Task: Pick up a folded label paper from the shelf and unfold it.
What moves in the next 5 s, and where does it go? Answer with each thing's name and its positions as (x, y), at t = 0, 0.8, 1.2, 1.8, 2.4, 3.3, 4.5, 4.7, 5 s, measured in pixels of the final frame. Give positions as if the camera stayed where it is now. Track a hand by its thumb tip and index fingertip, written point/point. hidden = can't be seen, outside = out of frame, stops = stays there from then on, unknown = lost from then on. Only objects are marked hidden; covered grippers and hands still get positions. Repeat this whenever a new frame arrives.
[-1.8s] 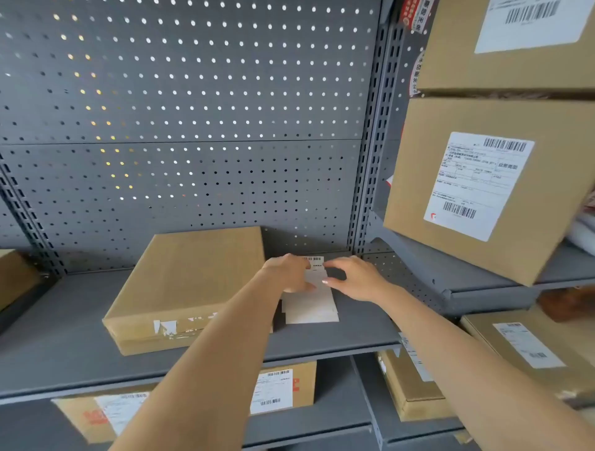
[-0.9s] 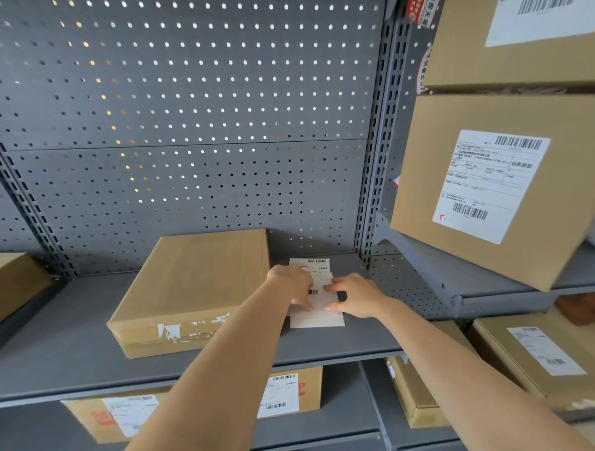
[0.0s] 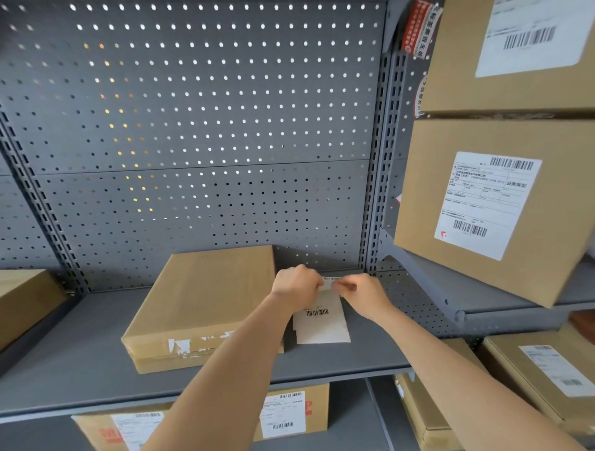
white printed shipping label: (326, 284) (250, 213) (179, 234) (184, 244) (189, 241) (199, 244) (198, 248) stops
left hand: (310, 283)/(318, 287) (245, 243)/(258, 228) (189, 244)/(175, 227) (190, 253)/(189, 240) (194, 248)/(194, 237) (206, 247)/(207, 253) (195, 250)/(202, 254) (188, 251)/(193, 255) (177, 250)/(184, 253)
right hand: (332, 285)/(330, 284) (275, 233)/(275, 210) (215, 250)/(211, 226) (210, 253)/(204, 254) (212, 254)/(207, 255) (213, 255)/(207, 255) (213, 249)/(214, 254) (225, 250)/(223, 255) (237, 247)/(236, 250)

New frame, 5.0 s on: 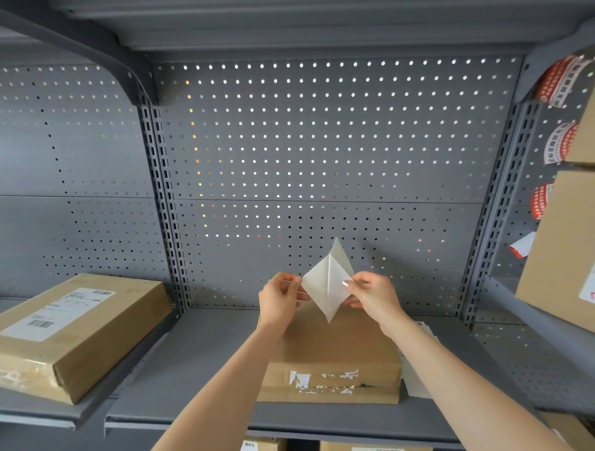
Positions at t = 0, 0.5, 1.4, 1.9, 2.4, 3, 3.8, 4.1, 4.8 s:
white printed shipping label: (318, 283) (315, 282) (316, 285) (301, 282) (294, 298) (338, 296) (356, 292) (352, 291) (324, 298)
translucent white backing paper: (339, 280) (354, 285) (389, 288) (393, 287) (420, 299) (420, 321) (416, 348) (410, 366) (410, 366)
left hand: (293, 280)/(300, 283) (279, 278)/(285, 280) (267, 281)/(272, 283) (248, 287)/(255, 288) (255, 290)/(262, 293) (313, 282)/(318, 286) (337, 279)/(345, 283) (340, 276)/(343, 280) (338, 282)/(324, 283)
right hand: (348, 282)/(346, 286) (373, 281)/(371, 281) (426, 290)/(421, 289) (432, 293)/(427, 291) (441, 297)/(435, 293) (437, 320)/(431, 318) (423, 317)/(420, 315) (384, 276)/(379, 280) (334, 284)/(331, 277)

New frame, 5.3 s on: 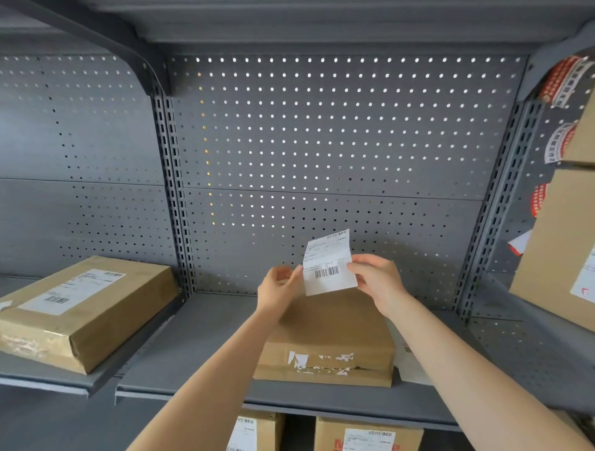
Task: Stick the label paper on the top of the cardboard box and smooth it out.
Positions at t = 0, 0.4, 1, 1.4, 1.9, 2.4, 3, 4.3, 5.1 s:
white printed shipping label: (328, 263) (327, 266) (327, 284) (324, 286) (324, 288) (324, 290) (323, 290) (323, 296) (322, 299)
left hand: (301, 265)/(294, 270) (311, 285)/(306, 274) (312, 313)/(307, 283) (309, 315)/(305, 284) (308, 318)/(306, 286) (308, 308)/(305, 281) (310, 295)/(301, 276) (312, 288)/(306, 268) (308, 279)/(305, 275)
right hand: (349, 268)/(348, 261) (347, 287)/(348, 275) (341, 309)/(348, 297) (337, 315)/(345, 300) (337, 321)/(345, 303) (336, 308)/(343, 293) (333, 300)/(343, 285) (329, 289)/(337, 275) (327, 283)/(336, 277)

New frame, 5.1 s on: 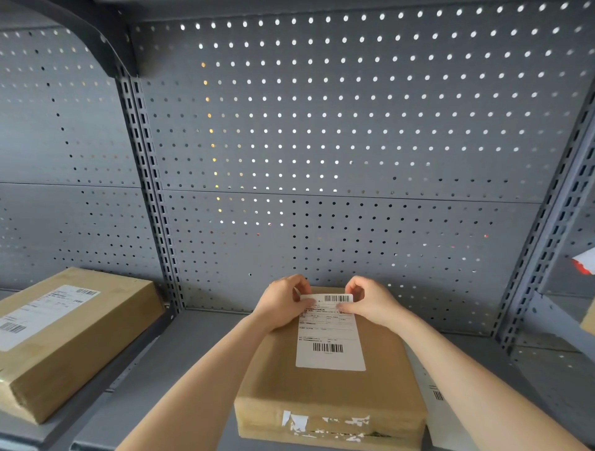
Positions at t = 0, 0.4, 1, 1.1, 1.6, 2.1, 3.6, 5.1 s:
left hand: (312, 301)/(308, 296) (310, 296)/(310, 296) (313, 304)/(323, 288) (315, 309)/(321, 290) (309, 314)/(305, 292) (309, 320)/(310, 297) (281, 348)/(283, 316) (283, 334)/(286, 304)
right hand: (336, 307)/(347, 299) (344, 297)/(345, 297) (330, 308)/(324, 286) (326, 312)/(323, 291) (340, 314)/(347, 291) (337, 320)/(337, 297) (344, 354)/(341, 322) (305, 311)/(307, 288)

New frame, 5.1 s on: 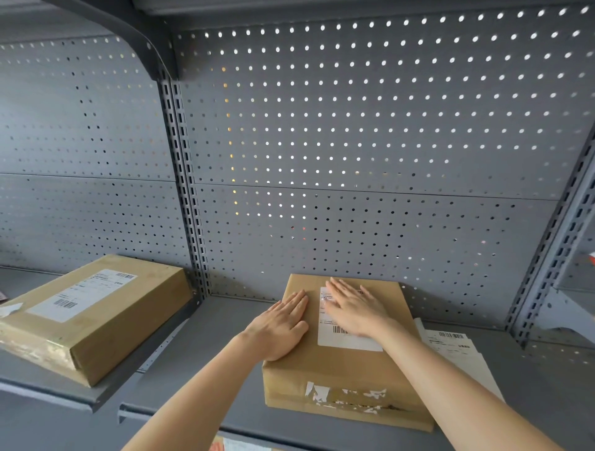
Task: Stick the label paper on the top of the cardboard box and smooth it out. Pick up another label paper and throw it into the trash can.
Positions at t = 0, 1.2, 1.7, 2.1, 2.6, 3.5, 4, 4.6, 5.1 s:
translucent white backing paper: (421, 331) (421, 331) (421, 331) (421, 331) (421, 331) (421, 331) (430, 358) (427, 354) (438, 322)
left hand: (305, 318)/(307, 291) (317, 319)/(316, 290) (331, 332)/(329, 303) (323, 328)/(323, 301) (301, 325)/(299, 298) (330, 324)/(327, 296) (407, 331)/(401, 299) (407, 326)/(403, 298) (405, 313)/(402, 282)
right hand: (325, 298)/(327, 278) (380, 329)/(383, 303) (375, 336)/(373, 310) (382, 335)/(377, 310) (382, 335)/(378, 310) (386, 329)/(386, 303) (442, 352)/(449, 338) (429, 357)/(454, 378) (463, 329)/(462, 334)

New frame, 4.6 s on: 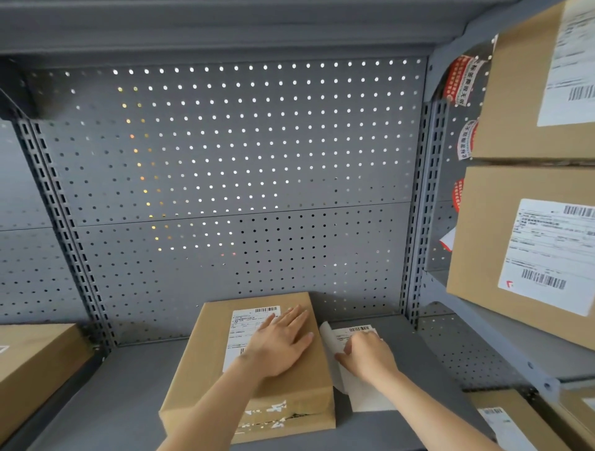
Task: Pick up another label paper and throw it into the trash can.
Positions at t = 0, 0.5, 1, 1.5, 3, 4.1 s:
translucent white backing paper: (335, 352) (339, 320) (309, 299) (222, 334) outside outside
left hand: (310, 331)/(308, 305) (306, 319)/(303, 291) (275, 299)/(274, 269) (196, 325)/(194, 297) outside outside
right hand: (336, 354)/(355, 368) (357, 321)/(358, 326) (334, 300)/(327, 300) (234, 326)/(235, 318) outside outside

